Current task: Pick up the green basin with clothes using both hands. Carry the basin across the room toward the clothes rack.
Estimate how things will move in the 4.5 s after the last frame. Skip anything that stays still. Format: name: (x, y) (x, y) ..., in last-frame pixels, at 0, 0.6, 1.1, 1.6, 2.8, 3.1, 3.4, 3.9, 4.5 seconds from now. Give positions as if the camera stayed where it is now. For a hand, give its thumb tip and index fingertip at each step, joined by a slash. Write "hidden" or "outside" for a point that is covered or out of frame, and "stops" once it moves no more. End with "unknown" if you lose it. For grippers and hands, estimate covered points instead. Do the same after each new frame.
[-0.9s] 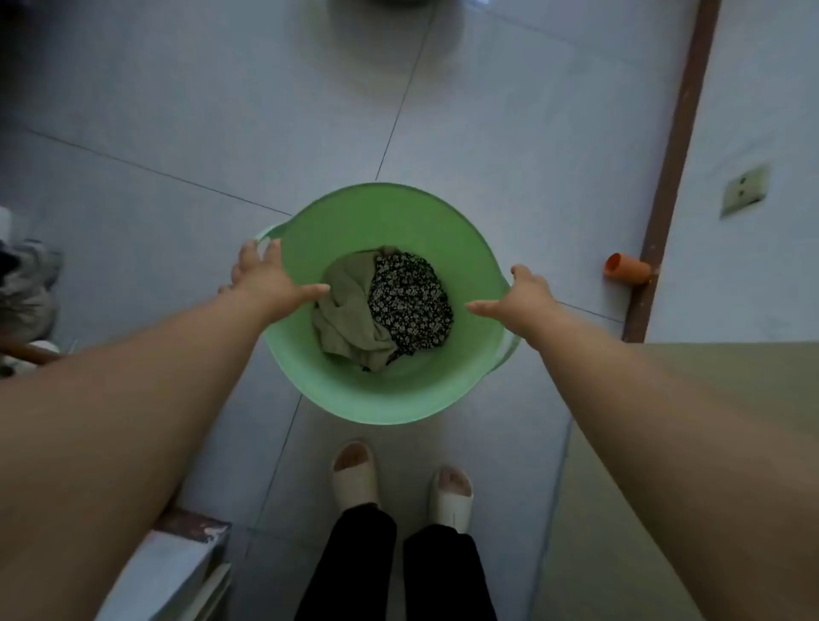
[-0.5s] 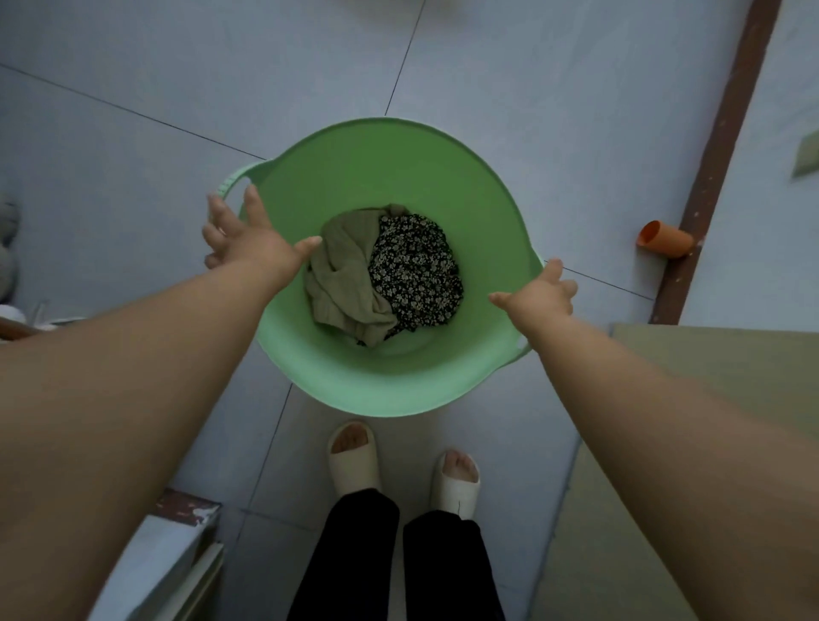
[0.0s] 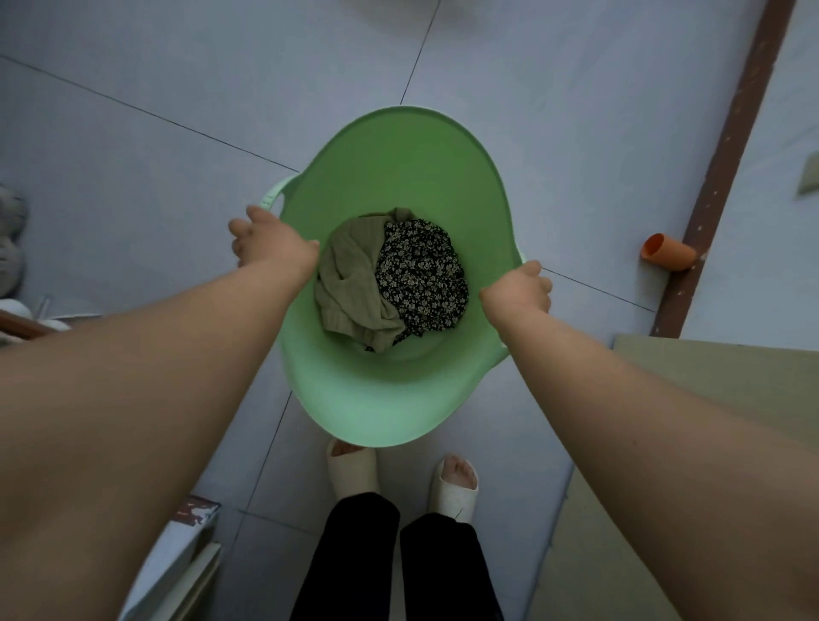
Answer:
green basin with clothes: (395, 275) (446, 236) hidden hidden hidden hidden hidden hidden hidden
left hand: (311, 242)/(241, 208) (232, 64)/(82, 24) unknown
right hand: (496, 294)/(530, 274) (731, 144)/(737, 124) unknown

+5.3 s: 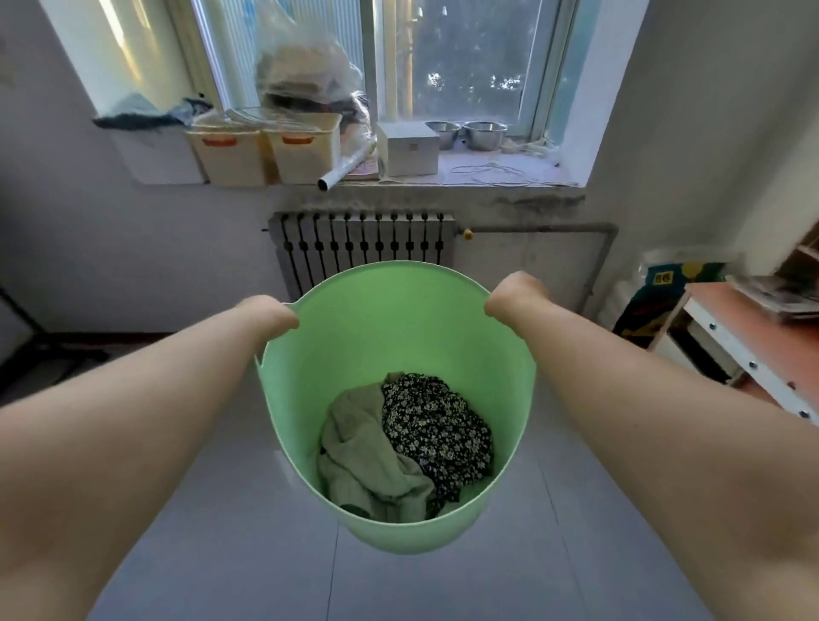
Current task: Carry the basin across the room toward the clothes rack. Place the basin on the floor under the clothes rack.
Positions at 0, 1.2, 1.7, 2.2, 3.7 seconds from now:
green basin with clothes: (398, 402) (134, 275) (75, 253) (48, 260) (86, 338)
left hand: (295, 323)/(280, 337) (10, 268)/outside outside outside (44, 365)/(27, 381)
right hand: (502, 306)/(502, 309) (164, 199)/(163, 200) (93, 191)/(94, 191) (59, 211)/(58, 212) (104, 307)/(103, 303)

